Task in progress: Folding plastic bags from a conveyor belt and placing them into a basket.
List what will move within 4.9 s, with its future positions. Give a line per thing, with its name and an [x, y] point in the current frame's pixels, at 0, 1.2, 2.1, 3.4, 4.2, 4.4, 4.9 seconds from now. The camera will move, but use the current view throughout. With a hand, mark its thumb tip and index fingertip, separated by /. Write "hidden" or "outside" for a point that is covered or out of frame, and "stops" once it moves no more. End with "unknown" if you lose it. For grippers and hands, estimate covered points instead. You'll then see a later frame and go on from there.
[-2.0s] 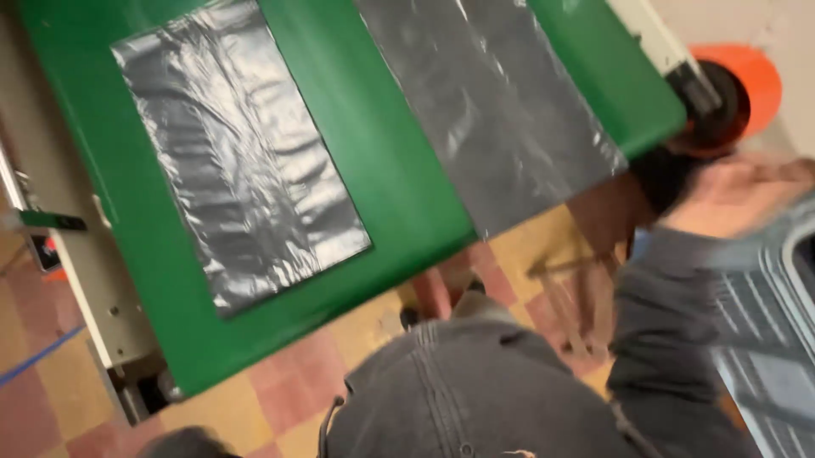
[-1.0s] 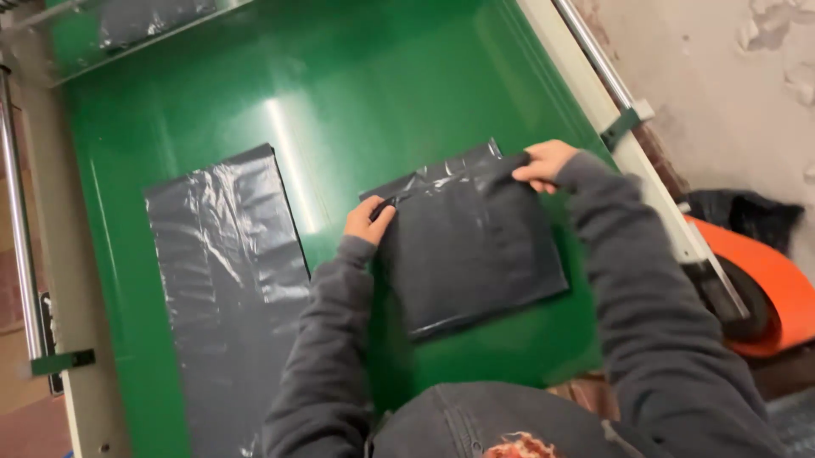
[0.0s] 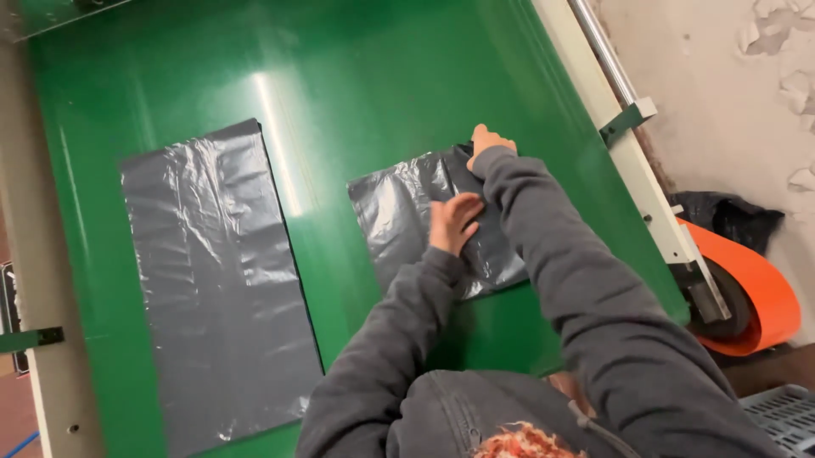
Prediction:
dark gray plastic bag: [427, 223] [469, 264] [455, 303] [462, 264] stops
dark gray plastic bag: [219, 286] [219, 286] [219, 286] [269, 308] [233, 375] [231, 386] [309, 350]
left hand: [447, 197]/[477, 194] [408, 314]/[413, 300] [386, 363]/[352, 335] [223, 263]/[216, 262] [155, 378]/[186, 348] [218, 426]/[204, 404] [285, 330]/[291, 341]
right hand: [474, 155]/[479, 133] [461, 325]/[441, 292] [477, 330]/[488, 314] [316, 237]/[321, 220] [333, 366]/[320, 366] [330, 387]/[316, 369] [357, 356]/[353, 343]

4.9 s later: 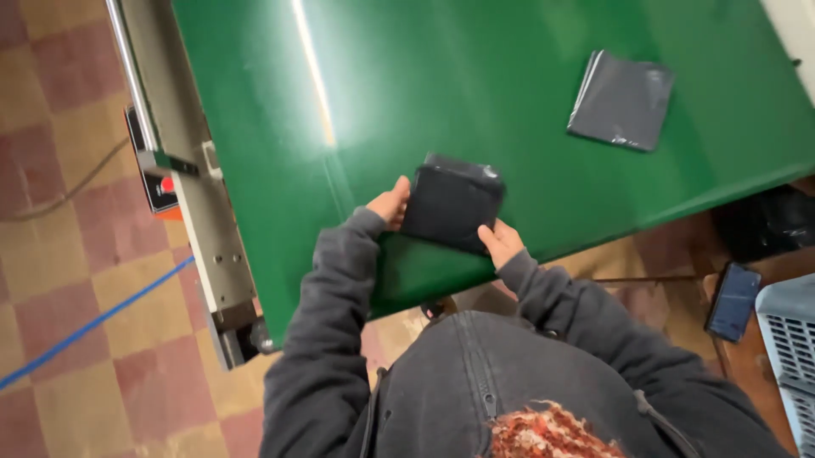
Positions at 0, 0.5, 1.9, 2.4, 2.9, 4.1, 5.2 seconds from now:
dark gray plastic bag: [621, 102] [621, 102] outside outside hidden hidden hidden
dark gray plastic bag: [453, 204] [538, 200] outside outside outside hidden hidden
dark gray plastic bag: hidden hidden hidden hidden outside [654, 35] [595, 46]
left hand: [422, 190]/[419, 208] [514, 203]/[502, 195] [723, 153]/[741, 130] [651, 167]/[658, 146] [616, 181]/[611, 163] [616, 202]/[620, 191] [574, 51]/[559, 37]
right hand: [479, 229]/[473, 220] [550, 205]/[572, 183] outside outside outside [752, 107]/[767, 82] [591, 22]/[599, 2]

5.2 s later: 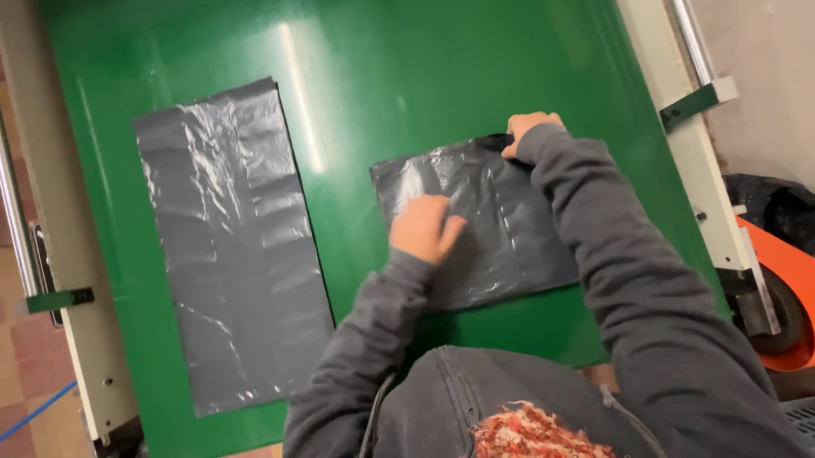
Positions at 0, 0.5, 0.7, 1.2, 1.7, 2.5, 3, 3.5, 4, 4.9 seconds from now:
dark gray plastic bag: [478, 223] [487, 270] [493, 283] [499, 274] [508, 261] [539, 256] stops
dark gray plastic bag: [233, 248] [233, 248] [233, 248] [233, 248] [233, 248] [275, 252] [272, 271] [323, 284] [356, 247] [325, 291]
left hand: [459, 220]/[445, 202] [365, 239]/[411, 227] [425, 297]/[406, 262] [473, 310]/[476, 301] [471, 255]/[460, 251] [351, 334]/[344, 325] [337, 345]/[333, 337] [289, 412]/[289, 397] [278, 215]/[265, 209] [296, 356]/[273, 329]
right hand: [501, 155]/[512, 132] [558, 286]/[549, 279] [563, 299]/[556, 289] [499, 325]/[483, 313] [516, 274]/[533, 264] [364, 371]/[338, 338] [371, 365]/[359, 325] [433, 346]/[427, 336] [370, 186]/[370, 151] [387, 292]/[375, 286]

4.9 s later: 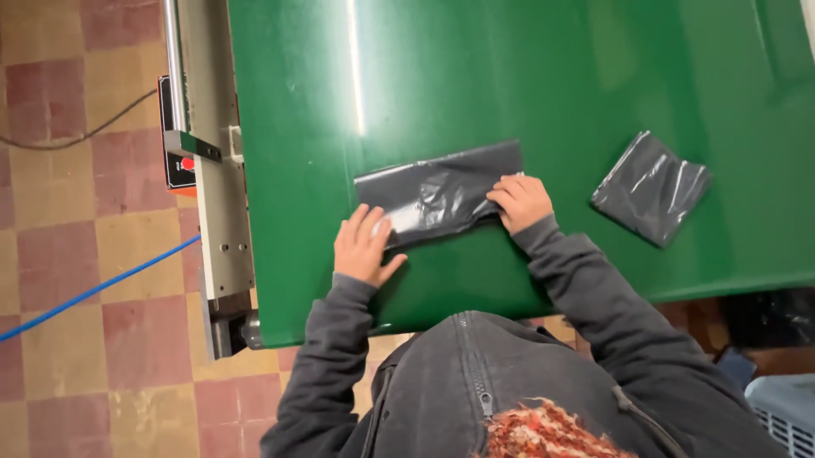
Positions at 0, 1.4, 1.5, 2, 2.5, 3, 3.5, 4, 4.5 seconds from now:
dark gray plastic bag: [651, 188] [651, 188] [647, 171] [643, 175] outside outside hidden hidden hidden
dark gray plastic bag: [439, 193] [701, 180] [687, 169] [692, 178] outside outside hidden hidden hidden
left hand: [401, 255]/[387, 220] [637, 151]/[609, 151] [629, 144]/[605, 142] [630, 161]/[615, 150] outside [494, 240]/[486, 222] [540, 250]/[530, 231] [558, 273]/[557, 256] [590, 258]/[597, 206]
right hand: [499, 205]/[491, 195] [700, 176]/[745, 162] [695, 156]/[738, 138] [678, 181]/[725, 141] outside outside outside [672, 203]/[696, 190] [693, 146]/[735, 138]

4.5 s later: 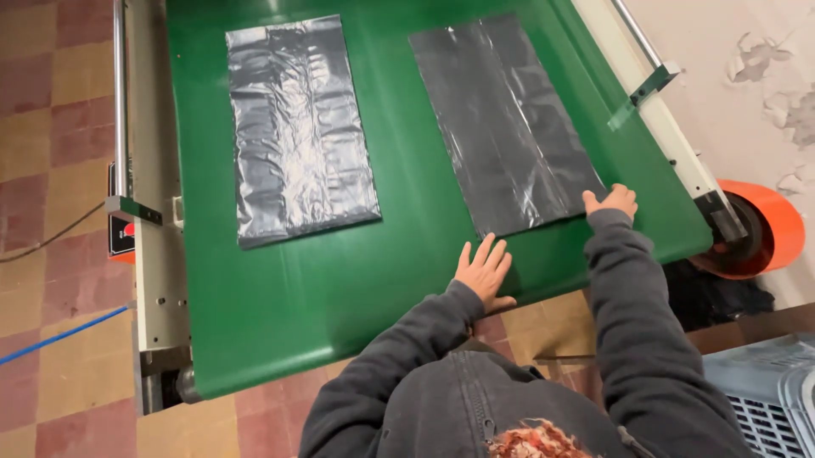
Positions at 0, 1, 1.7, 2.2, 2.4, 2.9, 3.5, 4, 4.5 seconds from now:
dark gray plastic bag: [507, 125] [554, 154] [509, 160] [500, 160] [510, 171] [534, 196] [542, 202] [531, 207] [543, 183]
dark gray plastic bag: [301, 130] [301, 130] [301, 130] [301, 130] [301, 130] [301, 130] [301, 130] [301, 130] [280, 143]
left hand: [512, 303]/[507, 254] [506, 284]/[509, 271] [425, 150]/[415, 147] [410, 172]/[454, 167] [399, 191]/[446, 187] [485, 255]/[479, 252] [507, 195]/[490, 199] [426, 237]/[399, 201] [355, 217]/[335, 196]
right hand: [586, 190]/[618, 179] [638, 227]/[641, 215] [512, 118]/[517, 81] [529, 136]/[522, 125] [566, 191]/[555, 185] [514, 267]/[499, 240] [570, 219]/[571, 212] [496, 233]/[495, 196] [386, 180]/[373, 168]

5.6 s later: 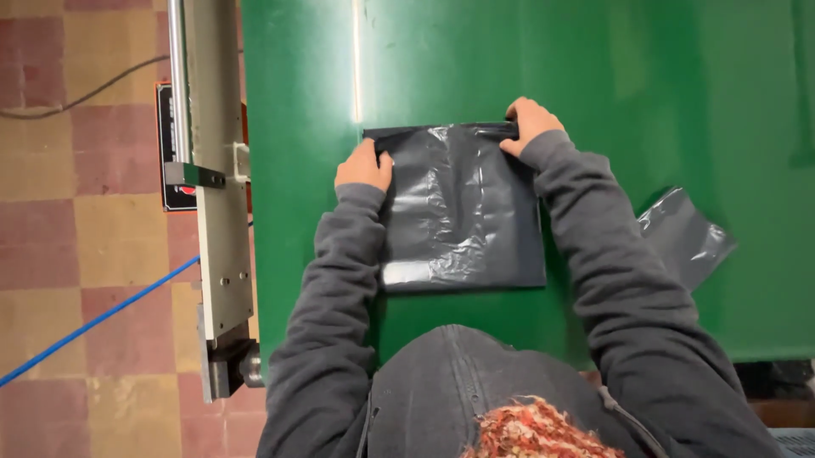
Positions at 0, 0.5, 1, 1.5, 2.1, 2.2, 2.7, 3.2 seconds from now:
dark gray plastic bag: [685, 239] [685, 239] [685, 239] [685, 239] [685, 239] [685, 239] [682, 208] [814, 279]
dark gray plastic bag: [458, 207] [448, 226] [451, 234] [475, 239] [526, 246] [572, 249] [656, 192] [675, 223]
left hand: [386, 153]/[372, 149] [332, 195]/[393, 194] [396, 302]/[394, 279] [439, 220]/[446, 257] [522, 250]/[526, 244] [577, 267]/[587, 261] [677, 176]/[657, 166] outside
right hand: [502, 139]/[510, 112] [521, 253]/[515, 249] [525, 271]/[523, 267] [474, 299]/[472, 287] [537, 262]/[552, 250] [581, 261]/[597, 247] [714, 216]/[780, 196] outside

